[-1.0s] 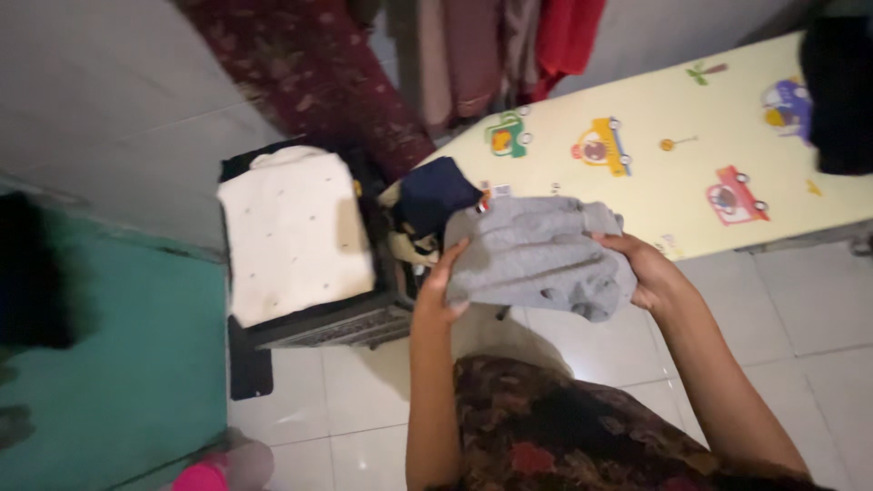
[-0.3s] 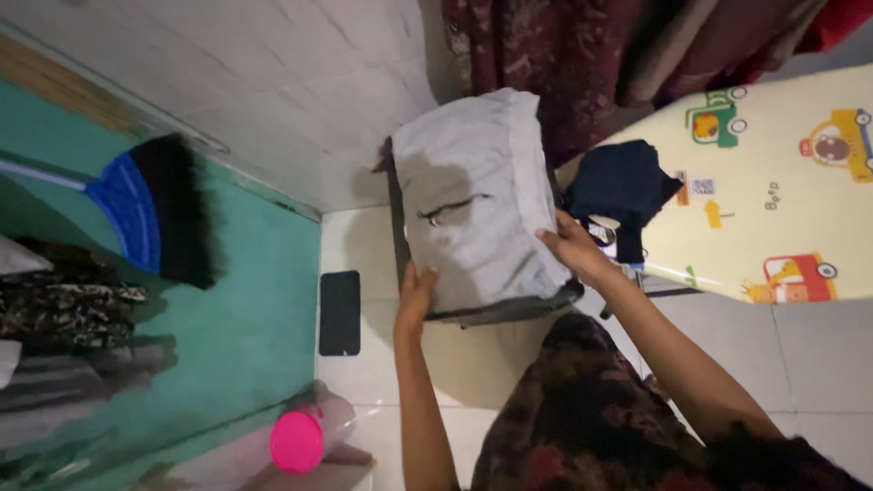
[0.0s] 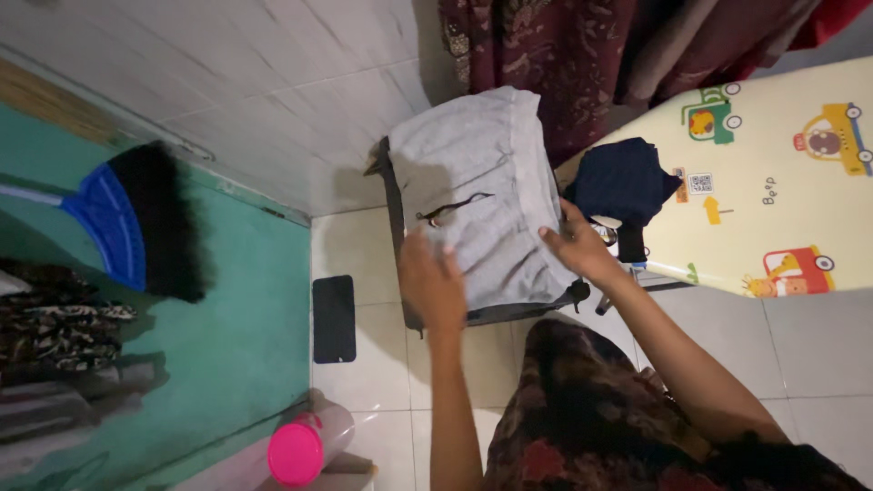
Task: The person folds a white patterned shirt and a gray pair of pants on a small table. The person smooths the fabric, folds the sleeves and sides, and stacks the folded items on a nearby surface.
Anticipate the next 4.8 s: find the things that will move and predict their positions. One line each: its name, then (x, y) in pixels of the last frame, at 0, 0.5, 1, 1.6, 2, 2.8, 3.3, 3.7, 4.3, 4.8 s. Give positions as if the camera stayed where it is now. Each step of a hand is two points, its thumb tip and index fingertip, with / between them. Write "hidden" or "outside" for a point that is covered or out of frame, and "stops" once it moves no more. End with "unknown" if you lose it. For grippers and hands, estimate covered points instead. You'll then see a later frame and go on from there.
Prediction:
gray folded pants: (475, 202) (600, 103) stops
left hand: (453, 250)/(425, 228) (564, 253)/(542, 215) (862, 239)/outside outside outside outside outside outside outside outside
right hand: (544, 234)/(561, 204) (608, 232)/(620, 200) (848, 235)/(864, 205) outside outside outside outside outside outside outside

